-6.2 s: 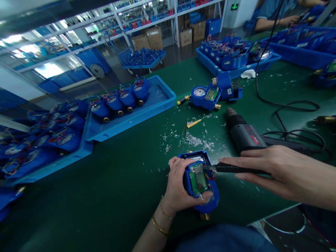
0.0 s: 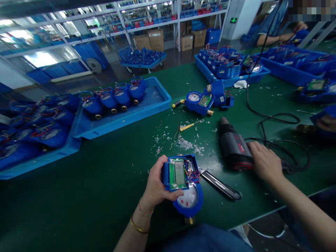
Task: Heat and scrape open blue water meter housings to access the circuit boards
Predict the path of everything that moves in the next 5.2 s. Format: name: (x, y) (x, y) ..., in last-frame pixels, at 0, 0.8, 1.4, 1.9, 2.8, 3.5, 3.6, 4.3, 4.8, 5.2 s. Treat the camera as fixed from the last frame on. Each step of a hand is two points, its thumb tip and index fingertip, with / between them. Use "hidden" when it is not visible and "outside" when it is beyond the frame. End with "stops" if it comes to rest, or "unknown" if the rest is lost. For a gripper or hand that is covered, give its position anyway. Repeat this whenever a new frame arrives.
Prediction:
black utility knife: (221, 185) (235, 182) (226, 176) (226, 174) hidden (224, 182) (232, 183) (223, 182) (228, 182) (226, 180)
left hand: (183, 194)/(169, 161) (197, 195)/(180, 169) (193, 193)/(181, 171) (195, 195)/(181, 174) (196, 197)/(182, 171) (197, 195)/(182, 168) (196, 195)/(181, 167) (197, 196)/(182, 170) (198, 195)/(183, 166) (201, 195)/(185, 170)
right hand: (253, 152)/(247, 146) (235, 189)/(224, 169) (230, 182)/(211, 164) (229, 178)/(209, 164) unknown

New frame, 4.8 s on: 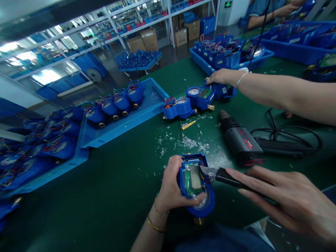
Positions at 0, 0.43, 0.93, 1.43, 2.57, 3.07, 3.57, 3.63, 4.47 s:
black utility knife: (236, 182) (234, 180) (245, 178) (243, 182) hidden (241, 177) (225, 185) stops
left hand: (206, 196)/(188, 167) (209, 196)/(190, 172) (208, 197)/(189, 166) (208, 195)/(190, 170) (207, 195)/(195, 172) (208, 197)/(194, 173) (204, 192)/(187, 173) (204, 190)/(188, 171) (209, 185)/(190, 167)
right hand: (249, 188)/(229, 169) (246, 187)/(228, 170) (243, 181)/(237, 162) (255, 189)/(232, 171) unknown

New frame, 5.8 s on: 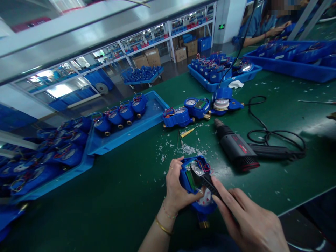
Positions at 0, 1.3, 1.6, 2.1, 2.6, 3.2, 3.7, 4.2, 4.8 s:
black utility knife: (210, 185) (241, 177) (228, 168) (229, 178) (221, 176) (224, 177) (226, 178) (230, 174) (231, 178)
left hand: (205, 186)/(189, 170) (206, 191)/(187, 167) (205, 194)/(185, 163) (206, 203)/(180, 161) (205, 200)/(180, 161) (205, 197)/(187, 168) (203, 196)/(189, 171) (203, 198)/(189, 172) (204, 199)/(190, 173)
right hand: (218, 200)/(213, 177) (241, 184)/(232, 165) (235, 177)/(224, 156) (230, 183)/(217, 167) (227, 182)/(212, 167) (230, 182)/(213, 165) (233, 183)/(214, 166) (237, 181)/(216, 164) (241, 182)/(217, 165)

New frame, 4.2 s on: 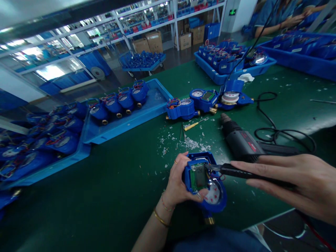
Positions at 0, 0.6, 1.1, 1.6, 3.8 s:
black utility knife: (247, 174) (249, 178) (255, 188) (239, 185) (229, 175)
left hand: (211, 195)/(195, 168) (212, 197)/(197, 169) (211, 190)/(193, 166) (211, 190)/(195, 169) (207, 190)/(193, 168)
right hand: (255, 182)/(231, 162) (259, 183)/(233, 164) (264, 199)/(242, 172) (249, 193)/(229, 171) (241, 183)/(221, 164)

